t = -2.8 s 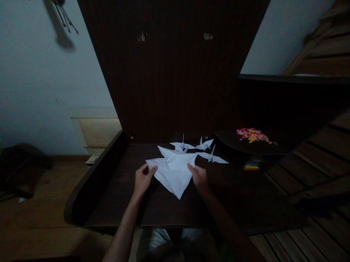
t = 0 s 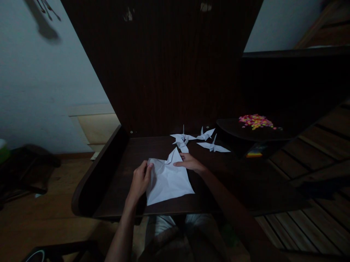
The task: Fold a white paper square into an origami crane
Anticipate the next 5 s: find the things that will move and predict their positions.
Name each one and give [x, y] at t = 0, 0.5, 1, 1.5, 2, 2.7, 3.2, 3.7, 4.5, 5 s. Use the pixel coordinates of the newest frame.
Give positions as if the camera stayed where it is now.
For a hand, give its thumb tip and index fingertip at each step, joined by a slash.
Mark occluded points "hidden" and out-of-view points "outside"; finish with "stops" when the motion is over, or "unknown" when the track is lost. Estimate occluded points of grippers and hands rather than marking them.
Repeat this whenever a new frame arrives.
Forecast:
creased white paper square: [167, 179] [171, 168] [173, 169] [166, 172] [161, 173] [163, 173] [163, 173] [163, 173] [163, 173] [161, 169]
left hand: [152, 165]/[150, 172] [155, 170]/[155, 169] [155, 171]/[153, 171] [152, 160]/[151, 162] [150, 163]/[143, 156] [164, 177]/[156, 158] [165, 182]/[158, 162] [169, 189]/[163, 167] [161, 169]/[160, 163] [157, 164]/[149, 156]
right hand: [173, 165]/[174, 160] [178, 163]/[179, 163] [187, 161]/[188, 165] [178, 156]/[178, 152] [157, 175]/[156, 164] [163, 190]/[164, 162] [172, 186]/[171, 166] [163, 168]/[160, 160] [162, 179]/[162, 165] [171, 176]/[172, 160]

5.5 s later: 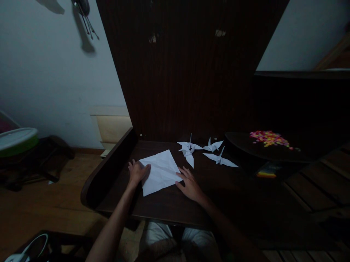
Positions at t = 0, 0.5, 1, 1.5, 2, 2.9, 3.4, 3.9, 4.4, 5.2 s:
creased white paper square: [160, 172] [139, 144] [147, 157] stops
left hand: [148, 165]/[140, 162] [128, 139]/[128, 136] [161, 163]/[160, 159] [159, 156]/[154, 148] [158, 151]/[158, 146] [178, 151]/[171, 149] [180, 154]/[178, 151] [180, 155]/[180, 152] [175, 152]/[173, 151] [179, 158]/[176, 154]
right hand: [177, 183]/[175, 174] [178, 180]/[179, 166] [178, 181]/[177, 169] [179, 181]/[176, 172] [193, 153]/[196, 146] [186, 157]/[186, 160] [188, 160]/[188, 162] [187, 157]/[191, 161] [189, 155]/[193, 158] [196, 153]/[199, 152]

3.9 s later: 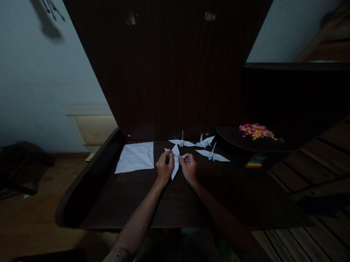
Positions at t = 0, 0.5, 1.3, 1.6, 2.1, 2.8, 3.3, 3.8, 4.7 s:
left hand: [172, 155]/[172, 152] [167, 153]/[165, 151] [171, 158]/[168, 154] [175, 161]/[175, 155] [176, 159]/[175, 157] [178, 160]/[175, 159] [179, 162]/[176, 161] [178, 161]/[175, 160] [174, 159]/[171, 155]
right hand: [180, 156]/[183, 160] [182, 155]/[186, 157] [188, 152]/[192, 151] [185, 155]/[187, 153] [184, 155]/[189, 151] [187, 155]/[189, 152] [184, 155]/[185, 157] [184, 157]/[183, 158] [177, 161]/[179, 159]

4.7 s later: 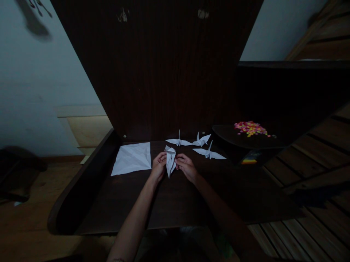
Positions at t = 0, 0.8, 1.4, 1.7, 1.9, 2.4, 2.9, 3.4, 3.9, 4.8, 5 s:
white origami paper crane: [171, 159] [176, 161] [175, 161] [177, 161] [177, 161] [175, 161] [176, 162] stops
left hand: [172, 159]/[168, 154] [176, 165]/[174, 159] [175, 162]/[173, 159] [176, 161]/[172, 159] [177, 162]/[173, 160] [172, 157]/[173, 155] [178, 164]/[175, 156] [177, 162]/[174, 158] [178, 162]/[173, 161] [172, 160]/[171, 157] [173, 163]/[173, 160]
right hand: [174, 161]/[176, 159] [179, 156]/[179, 161] [181, 153]/[182, 155] [178, 156]/[180, 158] [179, 156]/[181, 155] [175, 159]/[179, 156] [176, 161]/[181, 156] [178, 157]/[179, 158] [181, 153]/[177, 155] [179, 156]/[180, 161] [179, 159]/[180, 162]

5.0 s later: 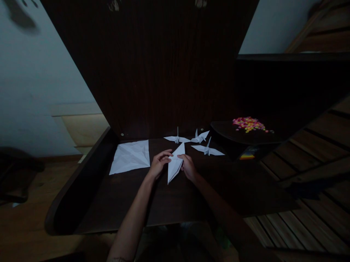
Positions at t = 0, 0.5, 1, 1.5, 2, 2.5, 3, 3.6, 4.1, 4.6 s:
white origami paper crane: [176, 162] [177, 163] [173, 161] [172, 158] [173, 159] [172, 160] [171, 160] stops
left hand: [171, 161]/[171, 157] [172, 162]/[175, 155] [167, 160]/[171, 154] [172, 160]/[169, 153] [169, 160]/[169, 151] [168, 161]/[170, 159] [165, 159]/[166, 160] [163, 156]/[164, 156] stops
right hand: [178, 156]/[179, 159] [180, 157]/[180, 159] [179, 158]/[179, 158] [177, 157]/[177, 154] [177, 156]/[176, 153] [173, 163]/[169, 162] [174, 166]/[167, 165] [173, 167]/[170, 167] [174, 168]/[172, 169] [174, 167]/[172, 168]

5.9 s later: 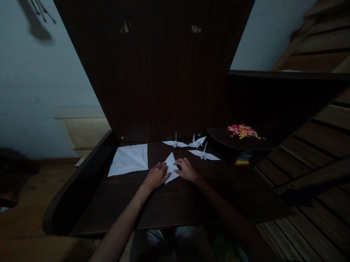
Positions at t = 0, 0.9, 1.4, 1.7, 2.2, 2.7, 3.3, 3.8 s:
left hand: [169, 174]/[169, 168] [166, 183]/[173, 168] [165, 180]/[171, 169] [167, 173]/[170, 166] [161, 163]/[161, 164] [162, 164]/[160, 164] [161, 163]/[158, 162] [158, 160]/[157, 159]
right hand: [175, 171]/[173, 166] [182, 174]/[172, 163] [179, 169]/[175, 167] [179, 162]/[178, 163] [180, 161]/[181, 165] [179, 165]/[177, 166] [178, 167]/[175, 169] [178, 163]/[181, 167]

